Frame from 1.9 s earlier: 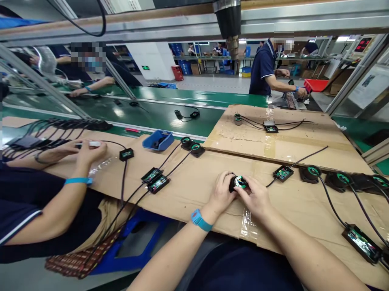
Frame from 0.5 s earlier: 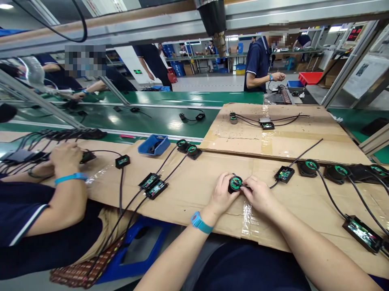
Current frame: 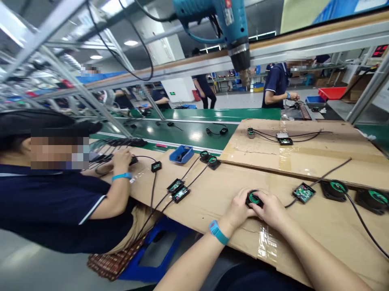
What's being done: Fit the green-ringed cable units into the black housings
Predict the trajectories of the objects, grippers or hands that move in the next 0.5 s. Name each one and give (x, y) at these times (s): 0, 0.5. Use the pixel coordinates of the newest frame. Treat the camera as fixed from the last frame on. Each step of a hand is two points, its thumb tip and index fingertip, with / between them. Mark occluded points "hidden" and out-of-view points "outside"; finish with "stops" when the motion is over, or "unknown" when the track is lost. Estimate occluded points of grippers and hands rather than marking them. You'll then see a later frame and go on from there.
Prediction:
green-ringed cable unit: (254, 198) (262, 192)
black square housing: (251, 200) (259, 195)
left hand: (261, 211)/(254, 192) (243, 201)/(240, 184)
right hand: (252, 203)/(249, 196) (256, 193)/(256, 188)

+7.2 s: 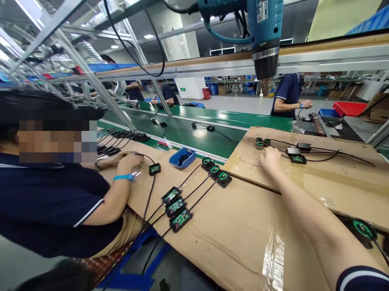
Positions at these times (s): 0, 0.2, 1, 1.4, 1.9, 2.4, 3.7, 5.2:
green-ringed cable unit: (266, 142) (266, 143) (268, 183) (272, 229) (271, 227) (269, 225) (259, 229) (265, 220)
black square housing: hidden hidden (238, 206) (246, 218) (253, 220) (252, 222) (257, 232) (268, 226)
right hand: (261, 154)/(262, 151) (262, 146)/(266, 145) (262, 187)/(264, 182) (272, 235)/(272, 223) (282, 232)/(280, 235) (268, 230)/(267, 215) (256, 236)/(257, 220) (304, 234)/(298, 222)

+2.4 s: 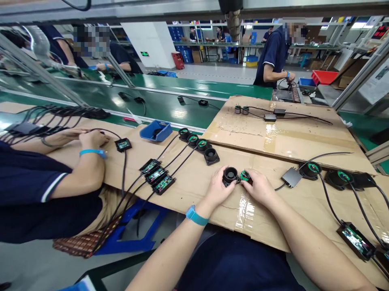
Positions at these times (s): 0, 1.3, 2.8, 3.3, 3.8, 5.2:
green-ringed cable unit: (244, 175) (235, 179) (241, 172) (252, 169) (289, 170) (289, 170)
black square housing: (230, 175) (234, 181) (243, 176) (252, 171) (286, 173) (286, 173)
green-ringed cable unit: hidden hidden (233, 118) (233, 118) (233, 118) (234, 148)
left hand: (233, 180)/(229, 165) (237, 183)/(235, 172) (241, 186)/(235, 166) (252, 174)/(252, 163) (259, 172)/(259, 155) (220, 160)/(214, 152)
right hand: (243, 180)/(243, 170) (233, 184)/(234, 173) (271, 177)/(268, 170) (327, 216)/(315, 207) unknown

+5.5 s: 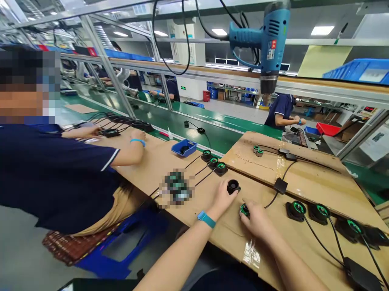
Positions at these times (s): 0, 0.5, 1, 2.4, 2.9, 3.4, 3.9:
black square housing: (233, 187) (232, 194) (233, 195) (243, 204) (250, 198) (247, 202) (251, 199)
green-ringed cable unit: (245, 210) (246, 210) (250, 205) (246, 201) (253, 195) (250, 198) (250, 196)
left hand: (235, 191)/(233, 181) (237, 197)/(228, 180) (237, 200)/(232, 184) (246, 210)/(245, 194) (248, 226)/(236, 186) (249, 221)/(240, 189) (254, 224)/(248, 192)
right hand: (244, 214)/(241, 205) (243, 217)/(242, 207) (247, 208)/(247, 199) (243, 205)/(243, 198) (246, 200)/(248, 194) (247, 202)/(248, 197) (246, 203)/(248, 195)

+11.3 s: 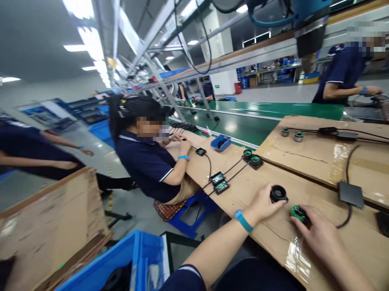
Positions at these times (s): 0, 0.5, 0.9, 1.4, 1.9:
green-ringed cable unit: (298, 213) (303, 205) (292, 206) (301, 205) (306, 203)
black square housing: (278, 194) (278, 195) (283, 203) (279, 196) (276, 193)
left hand: (286, 204)/(280, 187) (282, 203)/(278, 187) (289, 211)/(288, 197) (287, 207)/(279, 186) (282, 203)/(270, 179)
right hand: (293, 217)/(296, 208) (300, 212)/(305, 199) (292, 213)/(295, 198) (299, 212)/(303, 198) (304, 210)/(310, 196)

